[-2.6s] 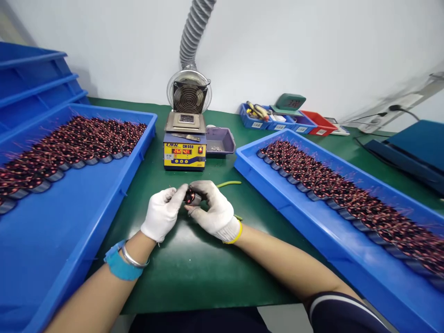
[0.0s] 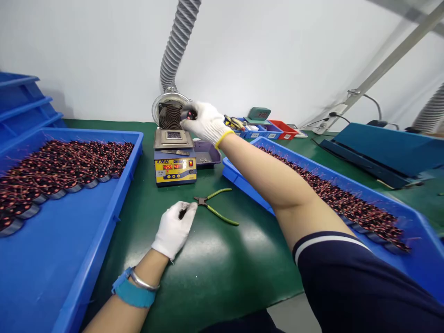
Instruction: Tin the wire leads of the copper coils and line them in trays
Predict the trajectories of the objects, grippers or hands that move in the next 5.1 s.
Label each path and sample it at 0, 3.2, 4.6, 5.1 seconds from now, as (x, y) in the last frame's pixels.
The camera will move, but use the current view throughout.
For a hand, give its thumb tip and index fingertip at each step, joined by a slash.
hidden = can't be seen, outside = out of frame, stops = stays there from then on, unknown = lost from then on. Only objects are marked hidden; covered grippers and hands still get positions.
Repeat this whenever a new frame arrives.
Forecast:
copper wire coil: (187, 115) (327, 174) hidden hidden
copper wire coil: hidden hidden outside (200, 219)
left hand: (192, 202)/(192, 209) (208, 223)/(201, 215) outside (203, 213)/(193, 201)
right hand: (184, 121)/(184, 113) (312, 178)/(319, 170) (195, 267)/(183, 266) (192, 234)/(185, 206)

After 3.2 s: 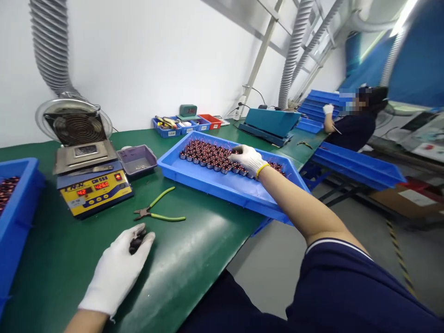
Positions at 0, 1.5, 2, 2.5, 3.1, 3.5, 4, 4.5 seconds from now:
copper wire coil: hidden hidden (121, 237) (113, 148) (74, 127) (74, 129) (72, 127) (94, 125)
right hand: (229, 156)/(233, 149) (132, 290)/(117, 298) (110, 260)/(95, 233) (99, 151)/(102, 142) (69, 131)/(78, 127) (69, 133)/(78, 128) (68, 132)/(77, 128) (81, 130)/(93, 130)

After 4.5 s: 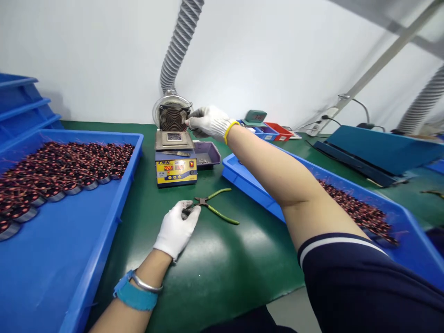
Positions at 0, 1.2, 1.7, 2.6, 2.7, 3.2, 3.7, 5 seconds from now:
copper wire coil: hidden hidden hidden outside outside (90, 240) (202, 226) (163, 116)
left hand: (198, 206)/(194, 202) (203, 277)/(200, 255) (1, 238)/outside (34, 235)/(6, 222) (31, 248)/(12, 239) (88, 220)/(101, 213) (166, 198)/(178, 202) (205, 222)/(201, 211)

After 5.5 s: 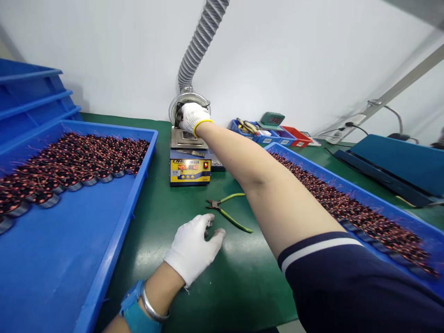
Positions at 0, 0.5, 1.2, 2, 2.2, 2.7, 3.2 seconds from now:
copper wire coil: (180, 115) (215, 136) (289, 180) (357, 226) hidden hidden hidden
left hand: (219, 229)/(214, 216) (218, 228)/(213, 217) (218, 228)/(208, 217) (213, 239)/(210, 221) (222, 243)/(212, 227) (101, 205)/(78, 194) (73, 187)/(54, 195)

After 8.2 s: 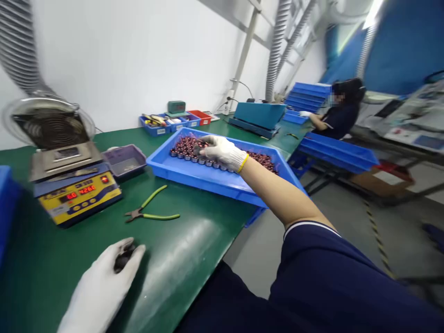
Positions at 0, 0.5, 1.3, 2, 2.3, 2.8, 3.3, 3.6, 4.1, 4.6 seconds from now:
copper wire coil: (203, 145) (248, 170) hidden hidden hidden hidden hidden hidden hidden hidden
copper wire coil: hidden hidden hidden outside outside (94, 259) (101, 218) (75, 130) (38, 128) (34, 133)
left hand: (141, 245)/(136, 242) (145, 267)/(137, 256) outside outside unknown
right hand: (200, 151)/(199, 142) (246, 175)/(250, 172) (103, 316)/(80, 319) (106, 314)/(78, 316) (96, 307)/(68, 295) (101, 269)/(77, 245) (92, 233)/(85, 206) (65, 138)/(70, 130) (35, 133)/(55, 127) (36, 141)/(52, 134)

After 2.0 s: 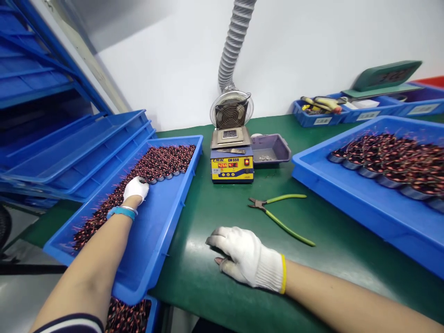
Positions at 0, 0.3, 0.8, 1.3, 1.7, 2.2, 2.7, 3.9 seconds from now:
copper wire coil: (142, 181) (162, 190) (234, 224) (245, 196) (247, 116) (224, 114) (222, 117) (242, 104)
right hand: (220, 258)/(209, 242) (219, 250)/(210, 228) (236, 235)/(229, 207) (237, 204)/(238, 180) (240, 123)/(243, 116) (222, 117)/(231, 114) (221, 123)/(228, 118) (235, 111)/(243, 113)

